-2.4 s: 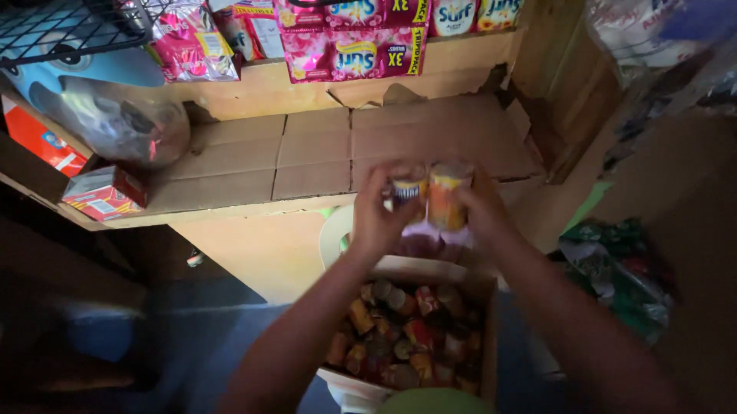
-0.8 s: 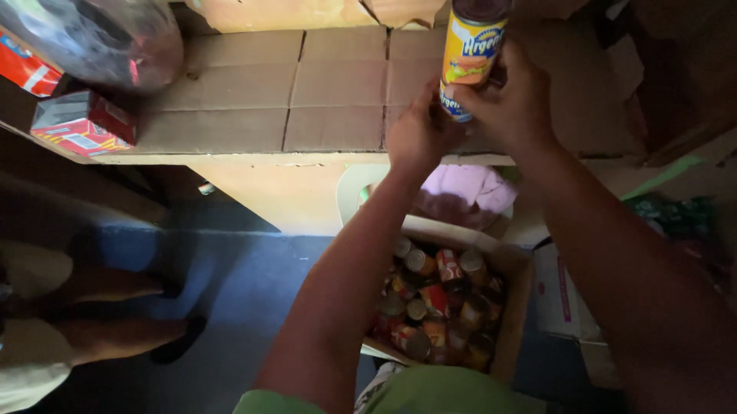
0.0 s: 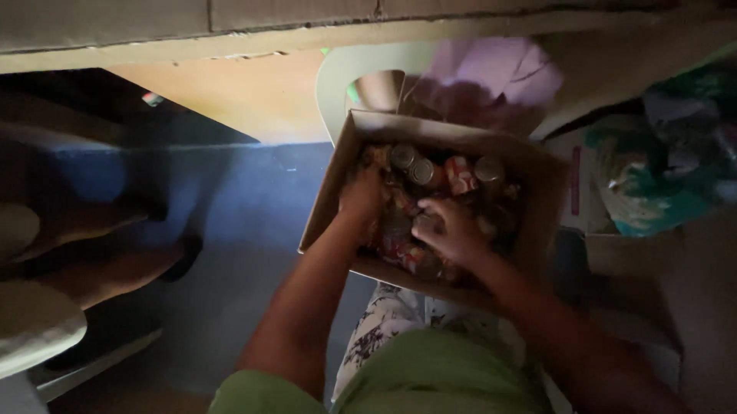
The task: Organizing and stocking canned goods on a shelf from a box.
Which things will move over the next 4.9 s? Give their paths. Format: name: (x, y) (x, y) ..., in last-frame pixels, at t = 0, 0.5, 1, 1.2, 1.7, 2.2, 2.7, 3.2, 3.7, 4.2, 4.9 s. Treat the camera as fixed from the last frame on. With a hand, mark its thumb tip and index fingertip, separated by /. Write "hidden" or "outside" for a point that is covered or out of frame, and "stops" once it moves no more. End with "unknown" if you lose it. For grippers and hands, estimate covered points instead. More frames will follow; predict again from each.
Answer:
yellow Argentina can: hidden hidden hidden hidden (382, 202) (592, 55) outside outside outside outside outside
yellow Argentina can: (428, 225) (436, 220) (450, 207) (456, 210) (470, 208) (685, 43) outside outside outside outside outside
left hand: (387, 190)/(381, 167) (389, 209)/(389, 195) (389, 220)/(384, 201) (397, 220)/(389, 202) (387, 214)/(382, 199) (594, 59)/(554, 21) (675, 14)/outside outside outside (595, 10)/outside (579, 35)/outside
right hand: (418, 227)/(426, 200) (421, 232)/(429, 196) (432, 226)/(446, 198) (436, 227)/(451, 202) (465, 211)/(467, 192) (663, 58)/(698, 23) outside (666, 5)/outside (661, 16)/outside outside outside

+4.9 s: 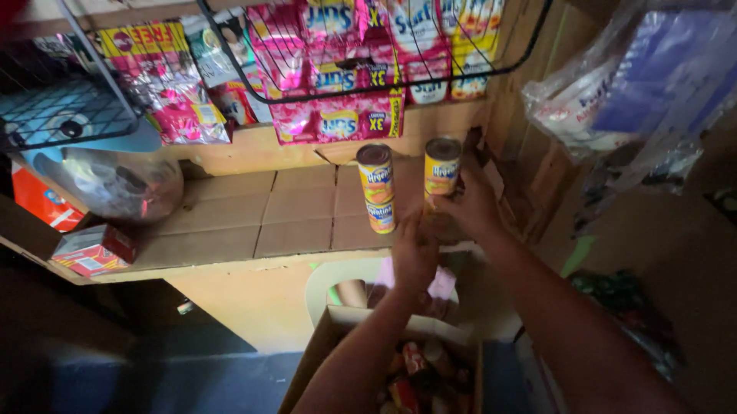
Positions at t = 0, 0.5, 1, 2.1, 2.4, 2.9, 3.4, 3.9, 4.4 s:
yellow Argentina can: (381, 214) (372, 210) (375, 217) (383, 211) outside outside outside outside outside
yellow Argentina can: (375, 175) (369, 172) (374, 176) (385, 119) outside outside outside outside outside
yellow Argentina can: (435, 212) (433, 203) (434, 209) (448, 207) outside outside outside outside outside
yellow Argentina can: (442, 168) (439, 159) (439, 168) (473, 103) outside outside outside outside outside
left hand: (433, 231)/(423, 209) (386, 201)/(352, 177) (388, 204)/(368, 185) (399, 178)/(385, 143) outside outside outside outside outside
right hand: (433, 196)/(446, 166) (428, 191)/(437, 163) (427, 199)/(440, 166) (452, 178)/(459, 136) outside outside outside outside outside

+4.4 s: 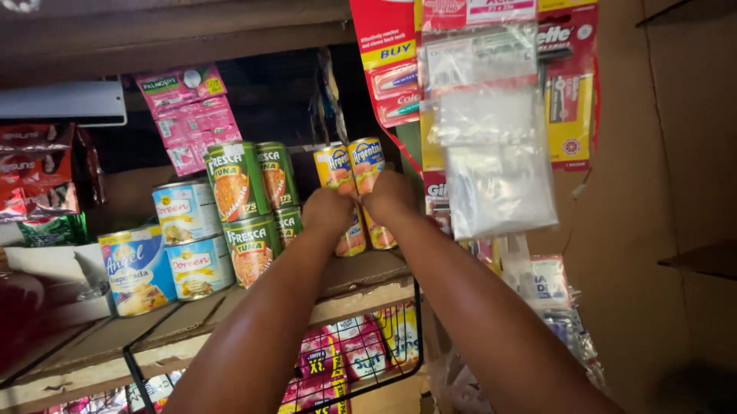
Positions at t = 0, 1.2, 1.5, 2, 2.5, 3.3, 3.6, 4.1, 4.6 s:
yellow Argentina can: (380, 227) (374, 223) (375, 224) (378, 224) (377, 223) (381, 220) (383, 220) stops
yellow Argentina can: (367, 167) (362, 166) (362, 167) (362, 168) (353, 171) (351, 215) (351, 232) stops
left hand: (351, 197)/(339, 208) (345, 205)/(322, 202) (348, 206)/(327, 203) (358, 216)/(344, 207) (344, 203)/(332, 187) (355, 217)/(359, 189) (358, 242)/(365, 214) (363, 232)/(354, 209) (355, 242)/(353, 218)
right hand: (357, 200)/(386, 178) (364, 217)/(382, 180) (365, 219)/(380, 181) (367, 218)/(385, 189) (365, 222)/(385, 193) (366, 214)/(393, 188) (370, 209)/(396, 182) (368, 194)/(401, 175) (369, 200)/(395, 184)

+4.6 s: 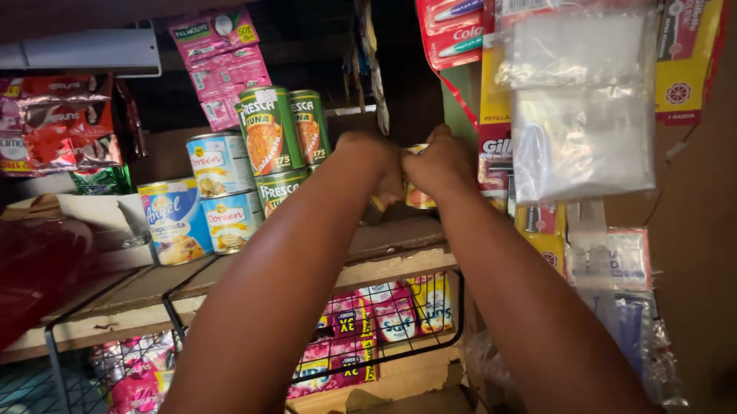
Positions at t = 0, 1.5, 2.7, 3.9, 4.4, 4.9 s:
yellow Argentina can: (419, 178) (443, 114) (412, 182) (415, 164) (409, 187) hidden
left hand: (384, 205)/(384, 180) (439, 178)/(434, 139) (372, 172)/(368, 156) (395, 178)/(390, 174) (377, 180)/(380, 175) (372, 403)/(375, 381)
right hand: (402, 160)/(432, 144) (441, 122)/(457, 85) (413, 178)/(417, 149) (401, 194)/(409, 190) (398, 155)/(389, 154) (464, 396)/(458, 385)

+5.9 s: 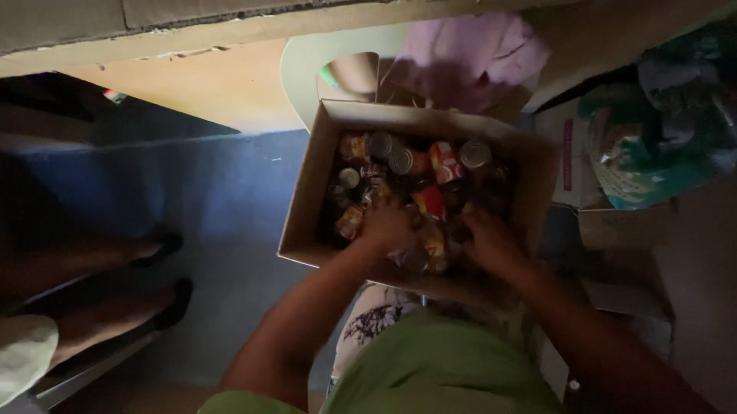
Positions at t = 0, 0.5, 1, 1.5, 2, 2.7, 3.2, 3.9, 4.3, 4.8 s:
yellow Argentina can: hidden hidden (480, 202) (497, 212) (486, 249) (536, 259) (609, 67) outside outside outside
yellow Argentina can: (411, 162) (411, 162) (413, 158) (417, 173) (456, 206) (520, 205) outside outside outside outside
left hand: (430, 242)/(419, 216) (410, 237)/(373, 204) (410, 180)/(406, 157) (405, 178)/(401, 175) (442, 210)/(445, 186) (477, 177)/(469, 163) outside outside outside outside
right hand: (467, 242)/(458, 218) (467, 211)/(476, 177) (480, 222)/(478, 196) (510, 206)/(499, 188) (465, 216)/(469, 205) (509, 232)/(525, 218) outside outside outside outside

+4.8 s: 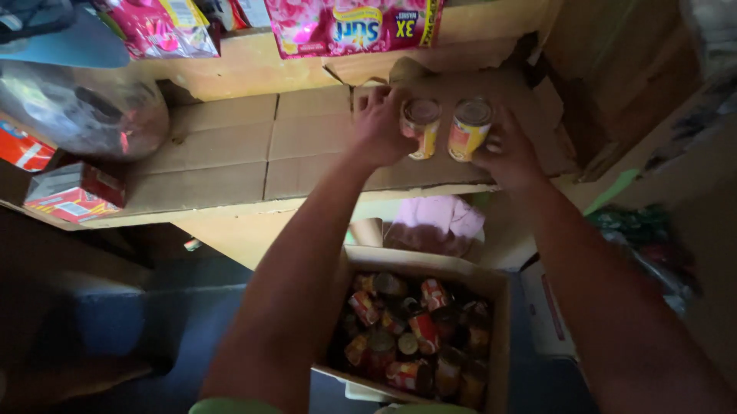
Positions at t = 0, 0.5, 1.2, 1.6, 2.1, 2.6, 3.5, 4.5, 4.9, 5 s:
yellow Argentina can: (420, 128) (437, 136) stops
yellow Argentina can: (371, 101) (374, 145) (370, 120) (403, 155) (400, 120) stops
yellow Argentina can: hidden hidden hidden hidden hidden hidden (490, 284) (478, 236) (401, 152) (399, 151)
yellow Argentina can: hidden hidden hidden hidden hidden hidden hidden (418, 243) (362, 156) (362, 155)
left hand: (415, 139)/(406, 92) (386, 154)/(377, 108) (381, 144)/(366, 108) (402, 140)/(410, 126) (419, 186)/(401, 158) (393, 295)/(393, 270) (470, 286)/(469, 285) (431, 264)/(417, 219) (374, 168)/(351, 125) (372, 167)/(353, 125)
right hand: (466, 154)/(487, 107) (460, 164)/(484, 114) (460, 163)/(514, 103) (446, 173)/(493, 130) (438, 199)/(442, 169) (458, 325)/(453, 304) (499, 277)/(497, 265) (460, 248)/(482, 214) (383, 161)/(410, 118) (383, 161)/(410, 116)

